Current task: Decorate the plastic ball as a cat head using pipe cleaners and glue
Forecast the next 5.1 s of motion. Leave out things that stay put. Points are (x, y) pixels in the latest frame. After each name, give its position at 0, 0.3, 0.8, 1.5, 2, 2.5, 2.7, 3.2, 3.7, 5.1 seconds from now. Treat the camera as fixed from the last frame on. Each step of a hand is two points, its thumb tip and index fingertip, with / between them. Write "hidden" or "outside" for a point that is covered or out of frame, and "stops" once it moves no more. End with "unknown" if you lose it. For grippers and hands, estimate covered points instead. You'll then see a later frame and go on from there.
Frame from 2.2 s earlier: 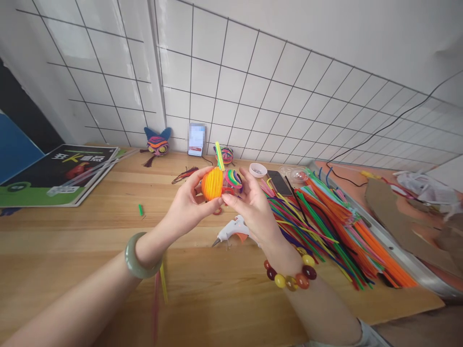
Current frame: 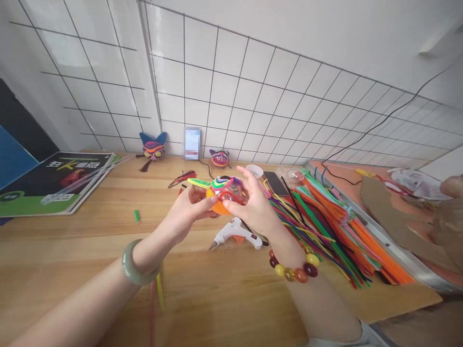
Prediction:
plastic ball decorated with colorful pipe cleaners: (224, 194) (224, 194) (224, 194) (221, 191) (218, 189) (216, 189) (216, 189) (216, 189) (214, 189) (221, 191)
left hand: (219, 197)/(218, 190) (219, 197)/(216, 190) (220, 197)/(218, 188) (213, 194)/(212, 184) (205, 189)/(217, 190) (204, 188)/(216, 188) (204, 189)/(215, 186) (204, 188)/(214, 187) (203, 188)/(213, 184) (207, 192)/(217, 186)
right hand: (224, 201)/(234, 167) (224, 202)/(234, 167) (224, 202)/(236, 165) (226, 203)/(237, 161) (235, 193)/(237, 161) (230, 193)/(233, 166) (227, 191)/(232, 167) (235, 182)/(231, 168) (228, 189)/(230, 166) (224, 201)/(233, 162)

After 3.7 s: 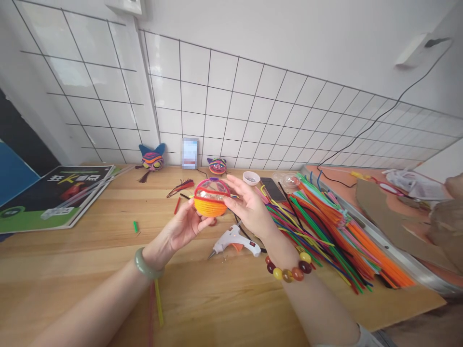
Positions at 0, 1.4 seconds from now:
right hand: (223, 197)/(225, 175) (220, 210)/(228, 172)

